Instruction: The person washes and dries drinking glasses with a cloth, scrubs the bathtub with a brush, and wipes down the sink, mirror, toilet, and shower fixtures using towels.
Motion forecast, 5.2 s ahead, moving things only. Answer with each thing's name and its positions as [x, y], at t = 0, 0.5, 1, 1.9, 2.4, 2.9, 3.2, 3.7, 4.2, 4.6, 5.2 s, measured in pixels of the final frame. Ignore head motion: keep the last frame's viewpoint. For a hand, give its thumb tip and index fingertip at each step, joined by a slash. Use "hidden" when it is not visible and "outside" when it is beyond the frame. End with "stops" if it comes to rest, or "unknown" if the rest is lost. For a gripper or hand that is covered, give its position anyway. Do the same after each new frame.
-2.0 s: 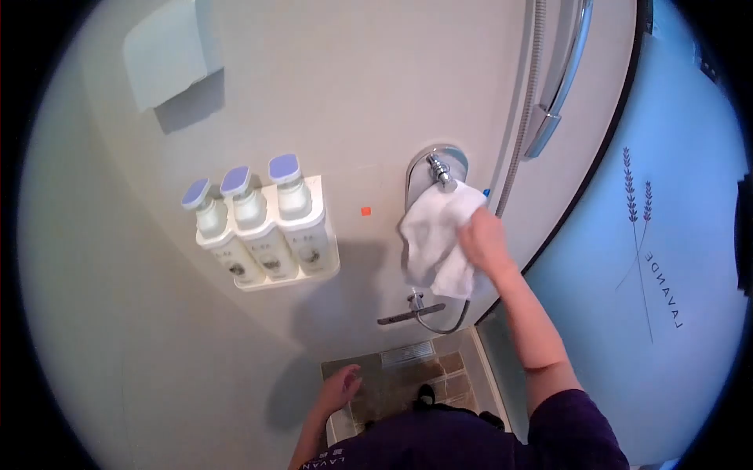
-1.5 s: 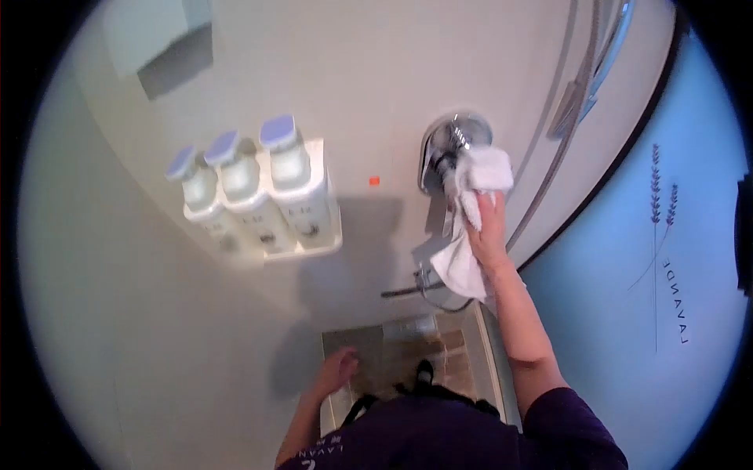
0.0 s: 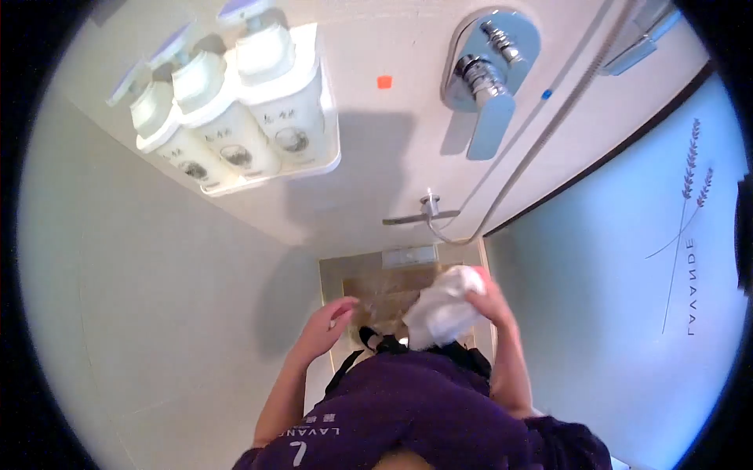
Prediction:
white towel: [442, 308] hidden [613, 89] hidden hidden hidden hidden hidden hidden hidden hidden
metal shower hose: [547, 135] [547, 135] outside hidden hidden hidden hidden hidden hidden hidden hidden
left hand: [350, 319]/[352, 303] [653, 101]/[612, 10] [621, 61]/[598, 12] unknown

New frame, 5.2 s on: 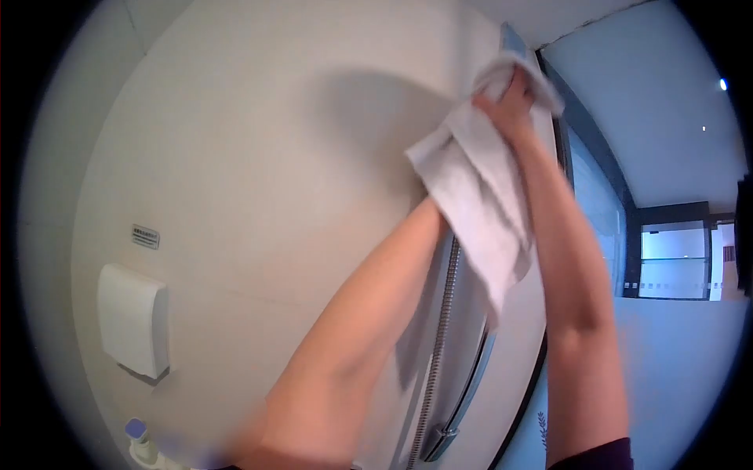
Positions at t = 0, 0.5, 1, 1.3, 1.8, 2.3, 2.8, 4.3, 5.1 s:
white towel: [480, 182] [419, 214] [504, 237] [463, 363] [414, 335] hidden hidden outside hidden
chrome handheld shower head: [512, 45] [483, 89] [483, 89] [483, 89] [483, 89] hidden hidden hidden hidden
metal shower hose: [442, 323] [424, 435] [366, 363] [375, 364] outside [416, 356] stops
left hand: [481, 157]/[466, 129] [455, 347]/[449, 326] [364, 384]/[366, 379] [366, 399]/[368, 385] [396, 437]/[382, 406] [376, 456]/[361, 430] outside unknown
right hand: [474, 93]/[514, 68] [416, 163]/[433, 148] [474, 218]/[490, 196] [493, 324]/[509, 289] [441, 237]/[442, 210] unknown

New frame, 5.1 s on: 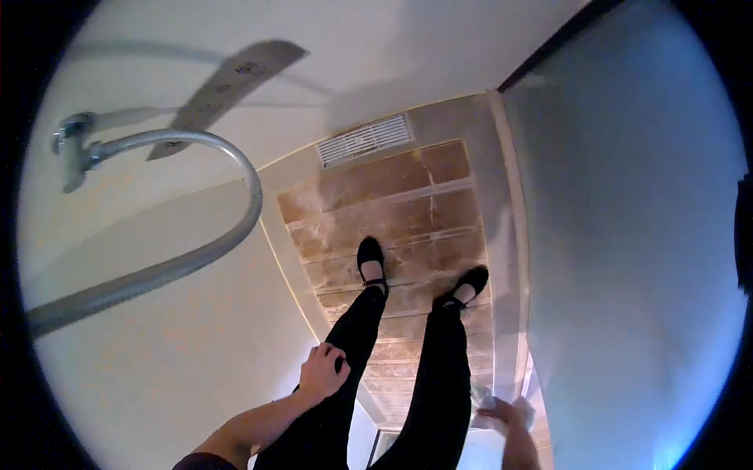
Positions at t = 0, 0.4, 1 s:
white towel: [497, 408] outside hidden
left hand: [345, 365]/[341, 357] [312, 404]/[312, 372] [328, 461]/[330, 439]
right hand: [479, 414]/[491, 399] outside outside

